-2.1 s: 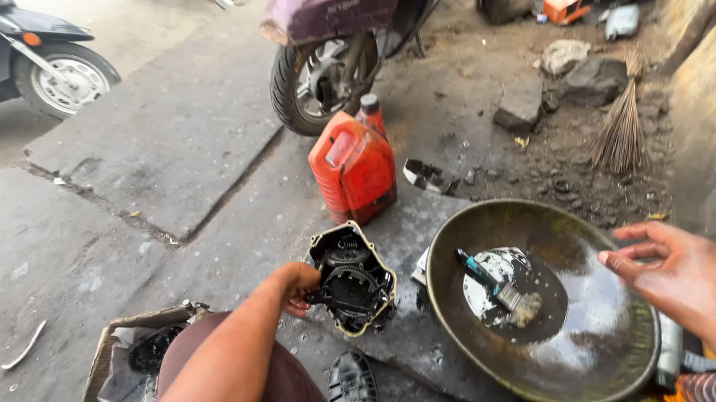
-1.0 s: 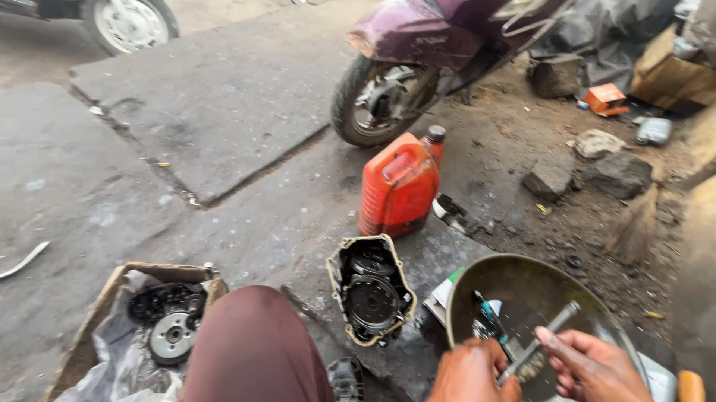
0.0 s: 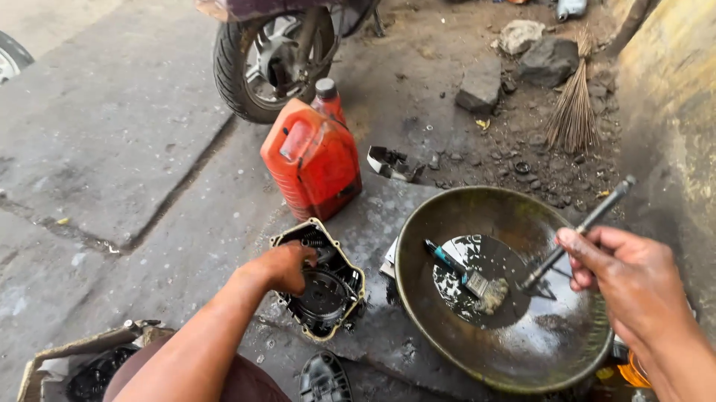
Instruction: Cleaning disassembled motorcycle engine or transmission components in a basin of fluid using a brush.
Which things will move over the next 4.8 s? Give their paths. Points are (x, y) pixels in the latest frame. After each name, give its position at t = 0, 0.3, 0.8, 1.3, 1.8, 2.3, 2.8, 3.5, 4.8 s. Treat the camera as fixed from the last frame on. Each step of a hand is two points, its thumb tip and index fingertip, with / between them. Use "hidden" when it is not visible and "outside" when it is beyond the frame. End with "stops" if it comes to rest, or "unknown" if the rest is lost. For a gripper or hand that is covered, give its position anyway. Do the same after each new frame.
metal gear shift shaft with lever arm: (575, 234) (584, 225) (612, 229) (623, 222) (644, 225) outside outside outside (626, 244)
round black clutch hub: (322, 293) (321, 292) (305, 259) (297, 248) (296, 230) (475, 203) (514, 248) (503, 247) (508, 249)
left hand: (298, 281)/(314, 264) (303, 282)/(310, 267) (295, 250)/(281, 237) (282, 230)/(279, 237) (295, 220)/(281, 213) (490, 216)/(460, 193) (508, 235)/(501, 230) (489, 225)/(487, 229) (303, 250)/(303, 267)
right hand: (565, 241)/(563, 255) (573, 228)/(564, 236) (595, 233)/(590, 238) (604, 226)/(599, 233) (623, 228)/(622, 238) outside outside outside (619, 238)/(630, 262)

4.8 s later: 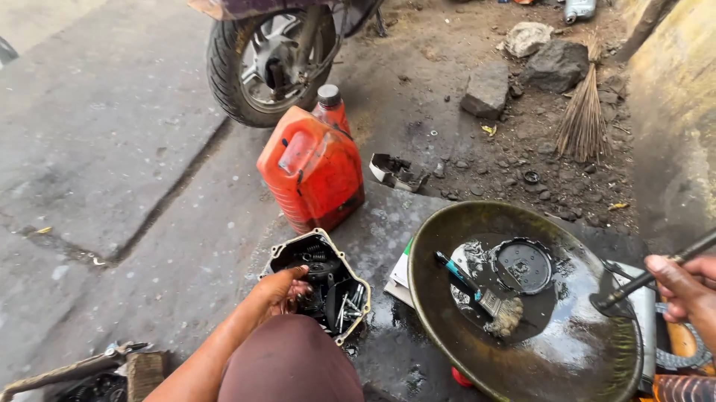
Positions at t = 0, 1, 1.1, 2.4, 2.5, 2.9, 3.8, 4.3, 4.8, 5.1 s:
metal gear shift shaft with lever arm: (660, 268) (664, 280) (663, 280) (652, 278) (652, 278) outside outside outside outside (687, 263)
bent black metal plate: (331, 301) (338, 292) (339, 293) (274, 235) (290, 224) (452, 232) (473, 241) (476, 244) (498, 236) (486, 247)
left hand: (305, 266)/(305, 283) (336, 304)/(327, 291) (335, 306)/(326, 296) (246, 238)/(240, 236) (259, 223)/(252, 219) (450, 220)/(438, 204) (487, 228)/(476, 208) (479, 251)/(471, 245) (515, 244)/(506, 221) (499, 266)/(485, 248)
right hand: (653, 262)/(664, 288) (663, 262)/(683, 297) (660, 264)/(678, 301) unknown

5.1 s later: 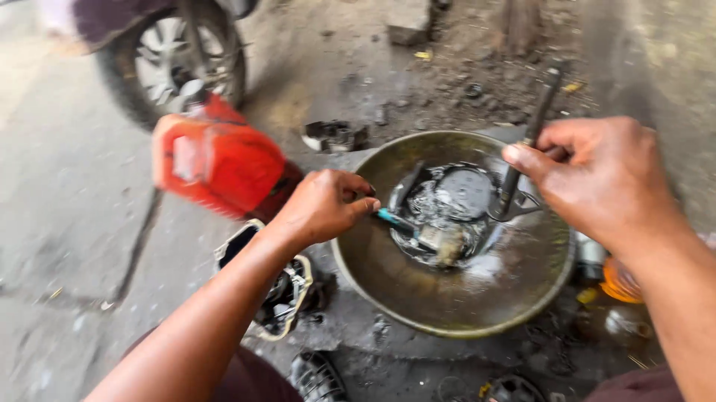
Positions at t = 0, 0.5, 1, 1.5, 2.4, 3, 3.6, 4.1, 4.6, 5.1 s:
metal gear shift shaft with lever arm: (526, 145) (538, 150) (509, 129) (493, 126) (633, 103) (669, 111) (472, 186) (444, 211) (384, 239) (382, 202)
small square bearing plate: (241, 290) (241, 290) (241, 290) (251, 277) (270, 254) (470, 188) (449, 195) (431, 201) stops
teal-handled paintbrush: (418, 232) (418, 232) (418, 232) (418, 232) (418, 232) (418, 232) (418, 232) (418, 232) (409, 226) (457, 243)
left hand: (373, 207)/(366, 192) (269, 238)/(262, 230) (245, 294)/(238, 281) (263, 296)/(258, 276) (277, 265)/(262, 239) (458, 192)/(470, 171) (418, 175)/(437, 203) (391, 204)/(394, 184) (341, 215)/(348, 201) (354, 199)/(360, 203)
right hand: (514, 154)/(540, 164) (518, 165)/(542, 178) (496, 139)/(516, 152) (471, 140)/(498, 155) (611, 108)/(624, 127) (647, 121)/(664, 136) (468, 190)/(473, 186) (439, 226)/(432, 198) (405, 246)/(408, 217) (453, 252)/(451, 229)

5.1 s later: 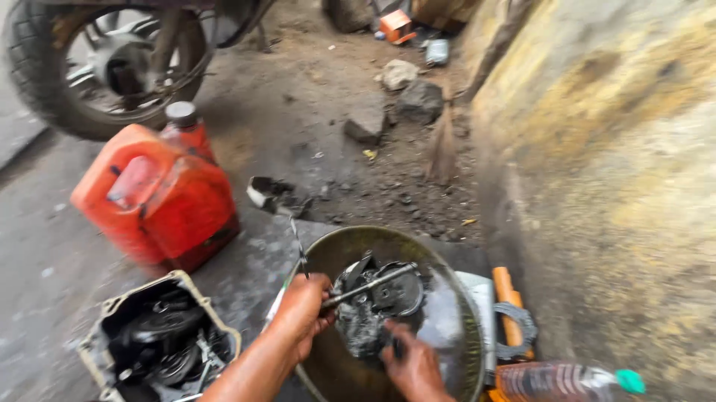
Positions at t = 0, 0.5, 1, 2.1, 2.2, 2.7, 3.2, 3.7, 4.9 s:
metal gear shift shaft with lever arm: (356, 291) (398, 330) (379, 322) (359, 314) (356, 315) (364, 313) (371, 315) (365, 317) (405, 312)
teal-handled paintbrush: (389, 338) (423, 349) (402, 346) (382, 357) (388, 337) (391, 341) (378, 356) (401, 331) (437, 346)
left hand: (328, 282)/(330, 286) (386, 329)/(372, 323) (373, 331)/(363, 322) (341, 310)/(327, 301) (341, 311)/(327, 303) (358, 323)/(354, 306) (352, 330)/(363, 296) (353, 323)/(352, 300) (371, 305)/(372, 297)
right hand: (393, 349)/(393, 325) (406, 347)/(406, 327) (403, 349)/(401, 327) (391, 362)/(391, 341) (387, 350)/(391, 338) (392, 328)/(393, 305) (392, 338)/(384, 308) (408, 310)/(393, 301) (410, 326)/(414, 321)

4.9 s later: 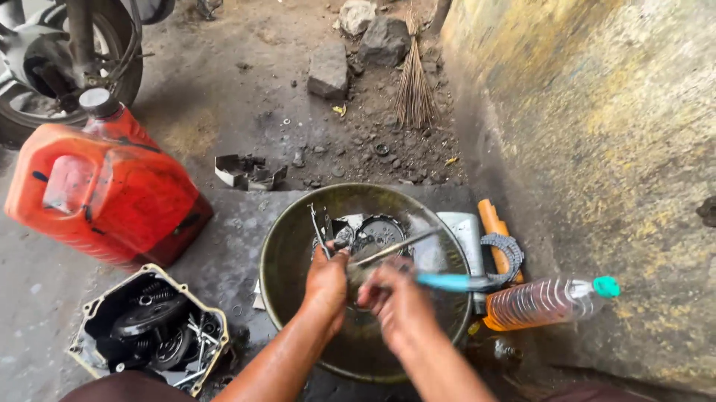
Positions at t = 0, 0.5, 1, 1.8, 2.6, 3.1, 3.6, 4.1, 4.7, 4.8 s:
metal gear shift shaft with lever arm: (380, 254) (377, 253) (376, 264) (350, 262) (355, 243) (356, 265) (376, 271) (365, 252) (376, 308) (372, 293)
teal-handled paintbrush: (416, 279) (460, 261) (419, 279) (385, 278) (393, 246) (399, 247) (402, 274) (403, 272) (401, 250) (397, 254)
left hand: (345, 253)/(346, 246) (349, 249)/(347, 241) (345, 251)/(341, 242) (311, 248)/(325, 248) (342, 261)/(358, 258) (343, 252)/(366, 256) (338, 251)/(367, 260) (337, 247)/(369, 261) (340, 236)/(383, 266) (332, 230)/(384, 263)
right hand: (384, 266)/(389, 261) (418, 252)/(422, 258) (403, 261)/(400, 255) (387, 286)/(386, 266) (354, 279)/(371, 275) (363, 278)/(370, 261) (358, 288)/(364, 273) (360, 290)/(371, 276) (366, 275)/(374, 261) (364, 275)/(373, 266)

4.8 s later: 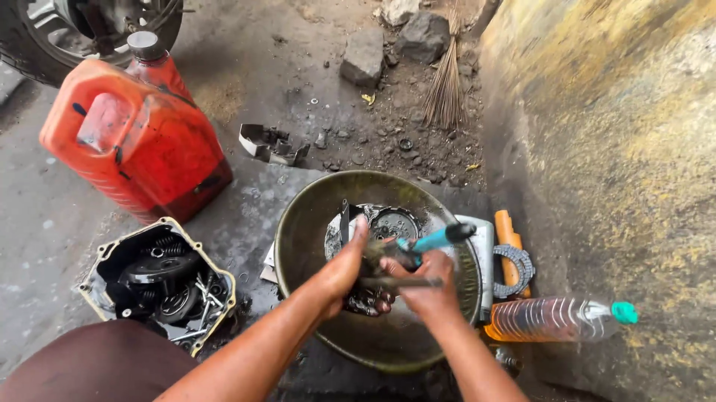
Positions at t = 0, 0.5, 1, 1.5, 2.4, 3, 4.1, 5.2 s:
metal gear shift shaft with lever arm: (386, 281) (357, 253) (348, 263) (352, 282) (351, 263) (377, 255) (394, 279) (397, 331)
teal-handled paintbrush: (416, 247) (420, 246) (409, 261) (371, 281) (375, 278) (412, 245) (423, 240) (434, 252)
left hand: (357, 213)/(402, 254) (340, 235)/(360, 267) (345, 238)/(359, 252) (355, 233)/(373, 261) (346, 229)/(364, 261) (348, 246)/(357, 257) (365, 259)/(374, 270) (366, 277)/(371, 254)
right hand: (381, 263)/(390, 256) (401, 261)/(418, 265) (384, 279)/(387, 262) (357, 290)/(352, 276) (362, 272)/(360, 264) (382, 258)/(384, 244) (387, 250)/(386, 242) (390, 250)/(394, 248)

